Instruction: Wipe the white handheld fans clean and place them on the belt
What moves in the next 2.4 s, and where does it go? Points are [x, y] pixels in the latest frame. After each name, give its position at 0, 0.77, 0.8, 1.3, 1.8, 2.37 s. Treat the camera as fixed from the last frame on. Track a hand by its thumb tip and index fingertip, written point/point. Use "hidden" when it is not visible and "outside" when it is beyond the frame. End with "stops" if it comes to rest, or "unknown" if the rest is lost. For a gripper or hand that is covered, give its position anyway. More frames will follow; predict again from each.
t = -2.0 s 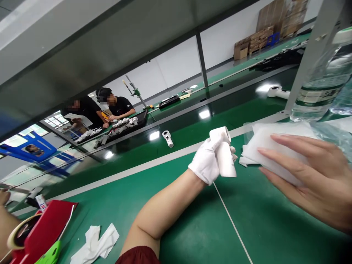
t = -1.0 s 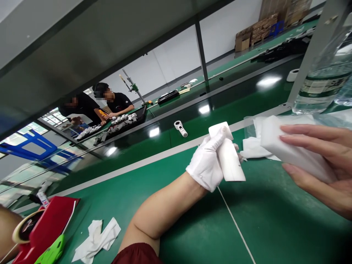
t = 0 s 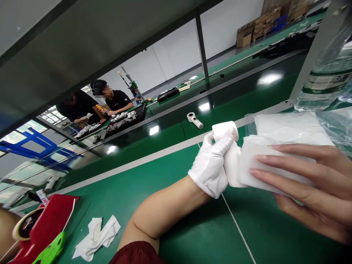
white cleaning sponge: [272, 165] [279, 165] [280, 161] [282, 166] [299, 124] [310, 118]
white handheld fan: [230, 153] [241, 162] [241, 163] [242, 165] [246, 159] [253, 162]
left hand: [234, 129]/[224, 132] [242, 137]/[235, 137] [242, 137]/[236, 137] [243, 138]/[241, 139] [237, 135]/[258, 142] [248, 140]/[268, 152]
right hand: [270, 186]/[253, 174] [284, 186]/[260, 181] [284, 184]/[261, 180] [283, 182]/[262, 177] [292, 153]/[287, 135] [282, 146]/[271, 123]

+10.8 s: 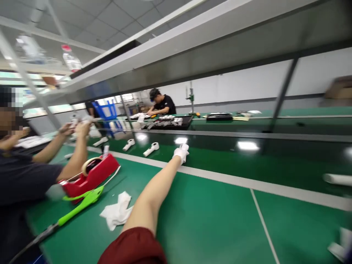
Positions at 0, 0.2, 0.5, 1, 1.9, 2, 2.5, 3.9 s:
white handheld fan: [184, 152] [209, 151] outside outside outside outside outside outside
left hand: [189, 146]/[188, 148] [214, 147]/[216, 151] outside/[340, 218] outside/[346, 249] outside outside [322, 231]/[328, 223] [330, 213]/outside

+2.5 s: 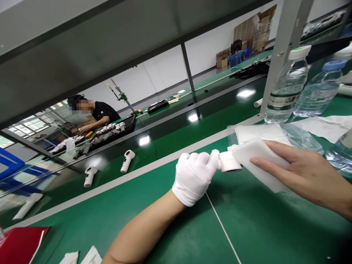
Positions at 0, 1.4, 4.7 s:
white cleaning sponge: [260, 161] [242, 183] [248, 204]
white handheld fan: [223, 162] [212, 166] [200, 168]
left hand: [211, 161]/[216, 153] [212, 147]/[227, 161] [217, 150]/[212, 154]
right hand: [254, 164]/[248, 148] [247, 185]/[231, 178] [255, 199]/[235, 189]

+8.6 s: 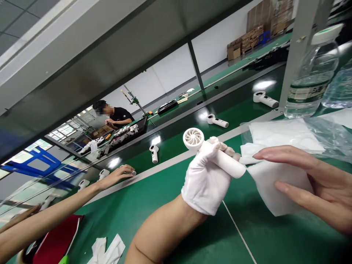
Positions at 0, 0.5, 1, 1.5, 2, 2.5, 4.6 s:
white cleaning sponge: [278, 187] [280, 185] [282, 160] [283, 163] [287, 163] [271, 171] [247, 183]
white handheld fan: [213, 153] [232, 150] [222, 145] [247, 155] [291, 148] [258, 188] [222, 124]
white handheld fan: [155, 153] [155, 153] [155, 153] [155, 153] [155, 153] [155, 153] [215, 120]
left hand: [215, 142]/[212, 141] [217, 135]/[240, 143] [232, 141]/[227, 133] [226, 138]/[260, 171] [280, 174]/[264, 148] [258, 155]/[270, 182] [224, 120]/[222, 120]
right hand: [277, 181]/[264, 155] [268, 188]/[265, 163] [278, 160]/[258, 150] [270, 159]/[259, 143] [266, 168]/[266, 148] [257, 187]/[257, 179] [253, 193]/[233, 179]

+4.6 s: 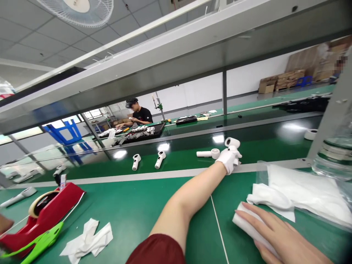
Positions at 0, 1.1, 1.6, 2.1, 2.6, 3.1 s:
white cleaning sponge: [252, 226] [274, 191] [272, 190] [262, 207] [275, 201] [245, 216]
white handheld fan: [233, 149] [252, 216] [250, 213] [237, 201] [234, 202] [219, 191]
left hand: [242, 152]/[239, 150] [264, 239]/[262, 227] [258, 236]/[254, 222] [229, 193]/[229, 191] [236, 183]/[253, 205] [222, 179]/[237, 190]
right hand: [257, 240]/[237, 215] [278, 216]/[261, 191] [283, 218]/[265, 194] [269, 227]/[246, 208] [276, 213]/[261, 190] [255, 242]/[232, 224]

